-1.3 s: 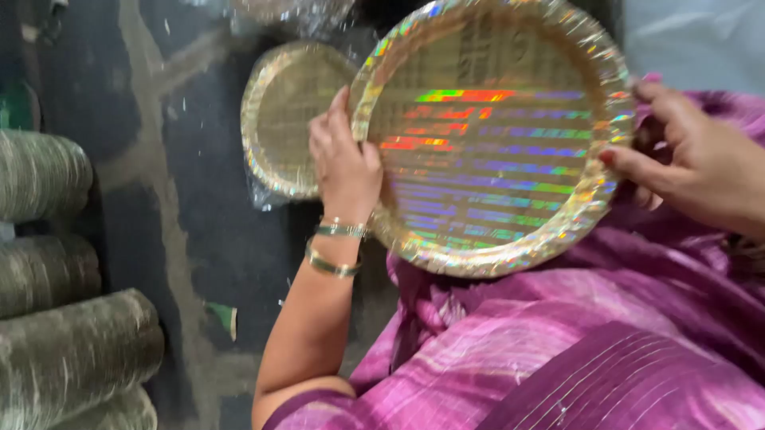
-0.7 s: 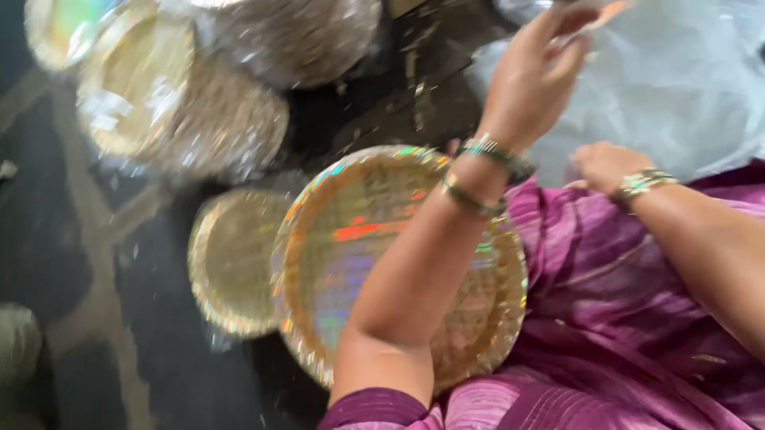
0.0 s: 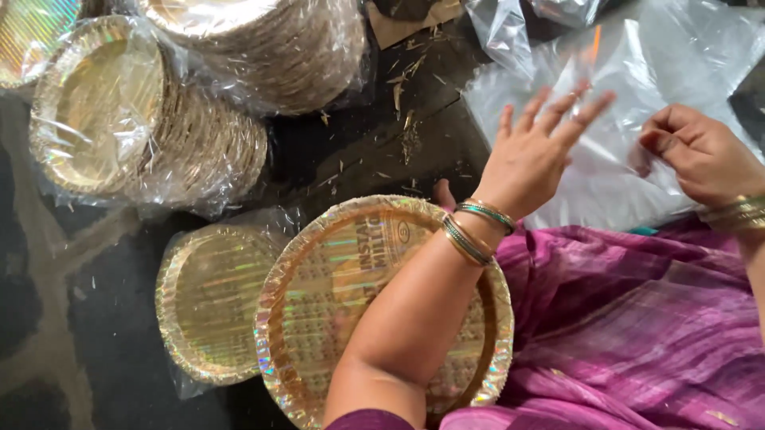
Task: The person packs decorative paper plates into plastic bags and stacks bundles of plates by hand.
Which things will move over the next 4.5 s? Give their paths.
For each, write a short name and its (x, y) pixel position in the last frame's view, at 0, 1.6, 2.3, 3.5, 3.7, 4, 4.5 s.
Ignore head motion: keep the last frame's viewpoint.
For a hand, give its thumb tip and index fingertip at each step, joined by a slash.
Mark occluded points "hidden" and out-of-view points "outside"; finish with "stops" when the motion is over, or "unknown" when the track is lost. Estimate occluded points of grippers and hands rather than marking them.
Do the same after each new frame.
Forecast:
bundle of gold paper plates: (385, 320) (385, 320) (385, 320) (385, 320) (385, 320) (416, 320) (484, 297)
clear plastic bag: (610, 137) (636, 70) (623, 96) (430, 209) (346, 202) (285, 284) (448, 357)
left hand: (564, 150)/(606, 95) (613, 114)/(607, 115) (608, 134)/(581, 127) (280, 142)/(302, 113) (212, 180)/(228, 180) (246, 330)/(260, 306) (327, 347)/(334, 323)
right hand: (648, 131)/(642, 142) (617, 116)/(618, 108) (631, 124)/(632, 100) unknown

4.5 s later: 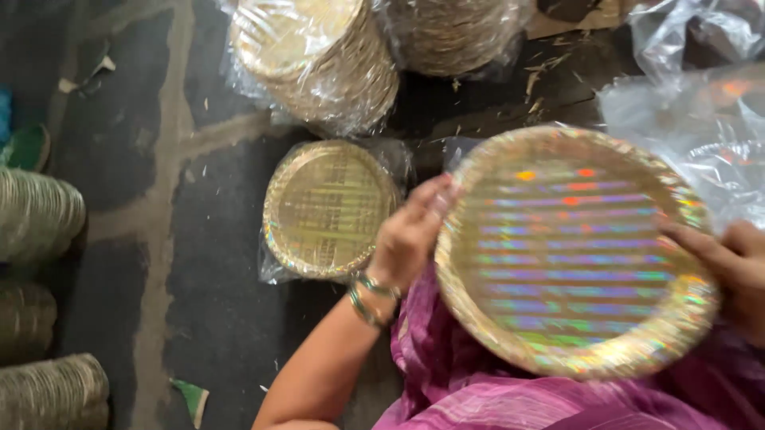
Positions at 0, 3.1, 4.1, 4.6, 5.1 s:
bundle of gold paper plates: (576, 251) hidden (351, 167) stops
clear plastic bag: (574, 239) hidden (357, 167) stops
right hand: (690, 280)/(669, 242) outside unknown

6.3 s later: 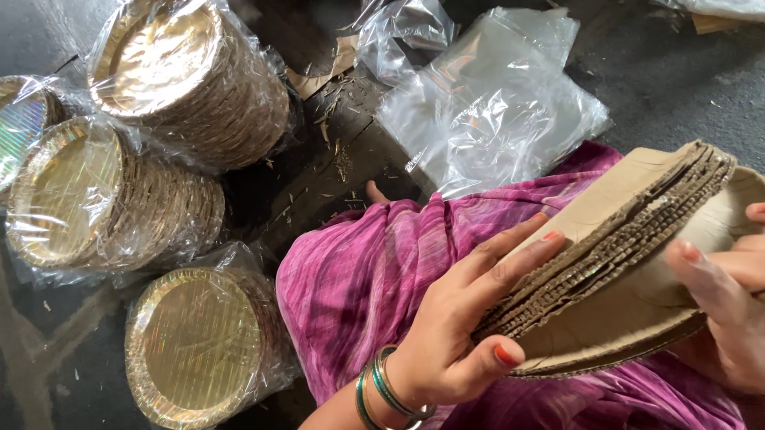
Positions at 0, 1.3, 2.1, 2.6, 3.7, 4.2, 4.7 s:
bundle of gold paper plates: (616, 263) (635, 275) (647, 288) (642, 285) (644, 302) (627, 337) (484, 256)
single gold paper plate: hidden hidden hidden hidden (613, 209) (519, 218) outside
left hand: (510, 346)/(545, 234) (519, 360)/(559, 247) (510, 355)/(556, 251) (509, 362)/(566, 255) (591, 416)/(582, 285) (503, 366)/(455, 321) (383, 265)/(390, 247)
right hand: (675, 275)/(670, 272) (681, 288)/(673, 266) (679, 330)/(694, 304) (672, 339)/(686, 290) (702, 302)/(693, 272) (678, 170)/(658, 153) outside

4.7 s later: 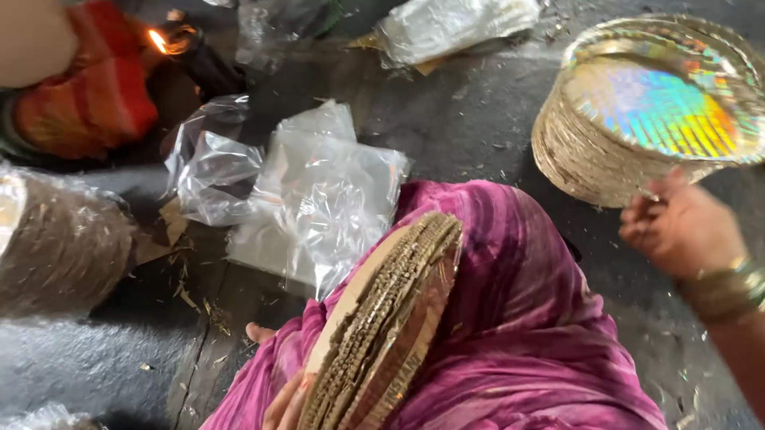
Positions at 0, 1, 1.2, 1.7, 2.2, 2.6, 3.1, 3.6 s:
bundle of gold paper plates: (382, 328) (411, 327) (434, 315) (435, 317) (463, 317) (460, 323) (448, 333) (450, 331)
left hand: (295, 394)/(296, 371) outside/(343, 357) outside/(339, 357) outside/(340, 344) outside/(339, 350) outside/(331, 356) outside/(335, 361) outside/(335, 361)
right hand: (670, 178)/(655, 182) (497, 318)/(505, 307) (485, 330)/(483, 320) (496, 357)/(500, 329) (538, 294)/(523, 273) (528, 323)/(522, 301) (505, 321)/(491, 291) (510, 321)/(501, 309)

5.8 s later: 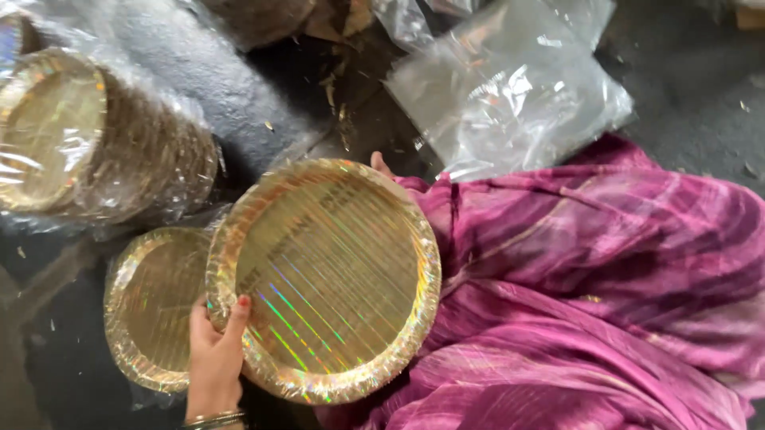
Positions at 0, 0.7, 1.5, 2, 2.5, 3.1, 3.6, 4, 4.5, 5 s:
bundle of gold paper plates: (323, 281) (361, 302) (361, 302) (361, 302) (361, 302) (361, 302) (361, 302) (361, 302) (361, 302) (320, 300)
clear plastic bag: (508, 102) (498, 98) (544, 72) (507, 140) (536, 154) (537, 167) (522, 160) (447, 124) (314, 165) (323, 220)
left hand: (240, 303)/(225, 289) (547, 168)/(488, 103) (528, 140)/(521, 134) (513, 132)/(504, 124) (526, 149)/(524, 163) (566, 161)/(547, 157) (500, 149)/(520, 148) (302, 116)/(299, 112) (211, 213)/(225, 173) (259, 331)/(270, 314)
right hand: (664, 150)/(676, 99) (598, 72)/(579, 44) (669, 40)/(623, 15) (567, 156)/(582, 123) (546, 153)/(547, 165) (523, 164)/(527, 132) (560, 154)/(532, 147) (555, 109)/(538, 47) (397, 133)/(356, 120) (474, 233)/(422, 218)

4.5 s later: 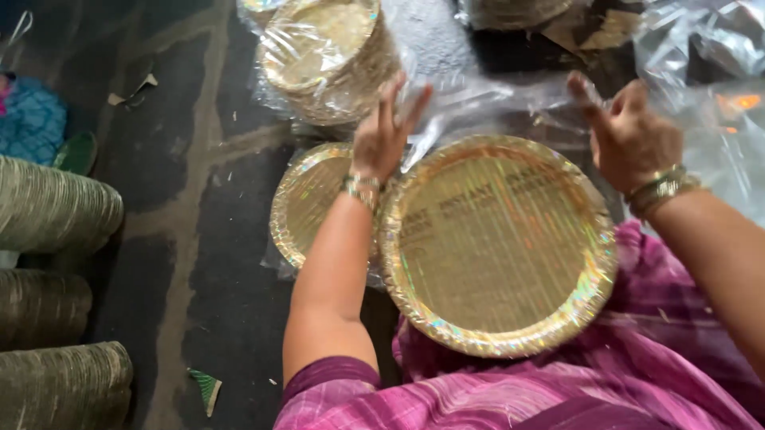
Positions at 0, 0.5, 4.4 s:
bundle of gold paper plates: (497, 246) (460, 223) (410, 151)
clear plastic bag: (502, 113) (480, 165) (417, 152)
left hand: (386, 112)/(421, 82) (377, 229)/(393, 220) (619, 179)/(638, 145)
right hand: (605, 123)/(577, 88) (623, 263)/(578, 218) outside

